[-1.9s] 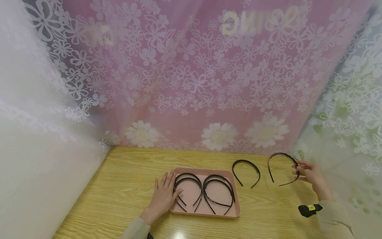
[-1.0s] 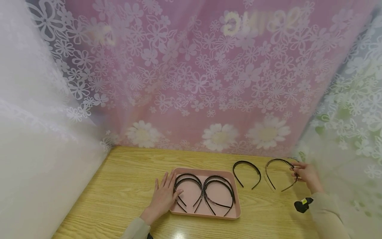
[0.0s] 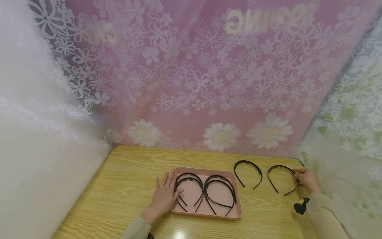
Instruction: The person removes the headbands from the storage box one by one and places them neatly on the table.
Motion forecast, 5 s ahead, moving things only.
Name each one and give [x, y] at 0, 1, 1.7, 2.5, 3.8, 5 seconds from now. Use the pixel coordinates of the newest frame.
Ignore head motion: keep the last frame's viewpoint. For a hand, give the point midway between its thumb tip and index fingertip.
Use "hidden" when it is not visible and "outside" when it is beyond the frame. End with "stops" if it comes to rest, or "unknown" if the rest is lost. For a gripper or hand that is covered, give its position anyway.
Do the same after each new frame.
right hand: [298, 171] [294, 165] [278, 161] [256, 162] [222, 174] [223, 179]

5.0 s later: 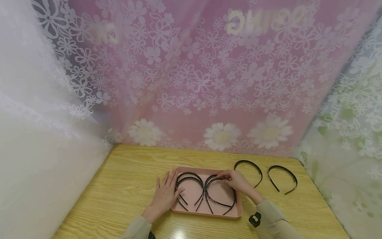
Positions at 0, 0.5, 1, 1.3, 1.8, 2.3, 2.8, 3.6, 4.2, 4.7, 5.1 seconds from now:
black toothed headband: [220, 195] [220, 195] [220, 193] [221, 187] [226, 183] [236, 183] [248, 186] [259, 192] [261, 202] [259, 209] [259, 211]
right hand: [224, 178] [225, 178] [227, 176] [229, 169] [234, 166] [243, 166] [254, 167] [265, 176] [266, 184] [262, 190] [260, 192]

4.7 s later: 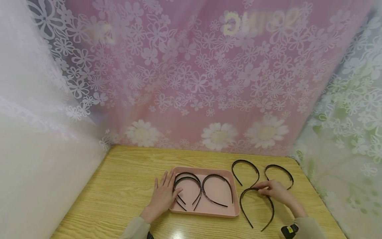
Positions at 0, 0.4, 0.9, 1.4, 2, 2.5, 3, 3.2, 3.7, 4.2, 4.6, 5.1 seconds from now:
right hand: [259, 189] [257, 191] [257, 184] [254, 174] [242, 171] [230, 171] [223, 175] [221, 176] [221, 178] [222, 178] [224, 178] [229, 179]

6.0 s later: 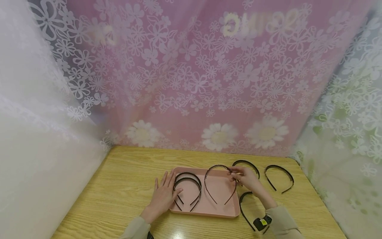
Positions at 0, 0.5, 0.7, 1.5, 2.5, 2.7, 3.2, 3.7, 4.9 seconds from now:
black toothed headband: [220, 184] [226, 183] [229, 182] [248, 183] [277, 191] [283, 193] [290, 197] [294, 205] hidden
right hand: [234, 170] [240, 169] [243, 169] [263, 172] [293, 183] [299, 184] [303, 189] [309, 196] unknown

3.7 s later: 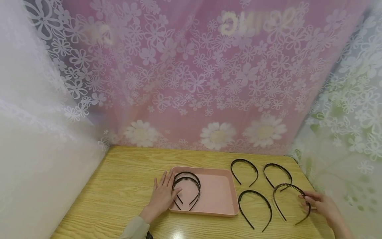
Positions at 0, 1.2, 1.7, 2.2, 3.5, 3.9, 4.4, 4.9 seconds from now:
black toothed headband: [292, 202] hidden hidden [294, 211] stops

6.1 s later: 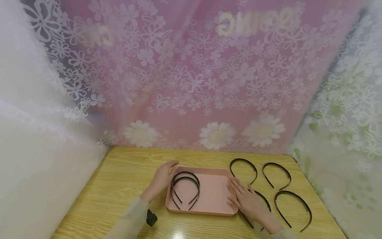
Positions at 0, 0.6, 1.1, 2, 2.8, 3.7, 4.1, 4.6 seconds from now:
black toothed headband: [186, 187] [186, 186] [188, 188] [190, 190] [193, 183] [194, 176] [193, 175] [188, 173]
left hand: [183, 165] [186, 173] [185, 174] [188, 177] [191, 167] [188, 163] [187, 162] [181, 160]

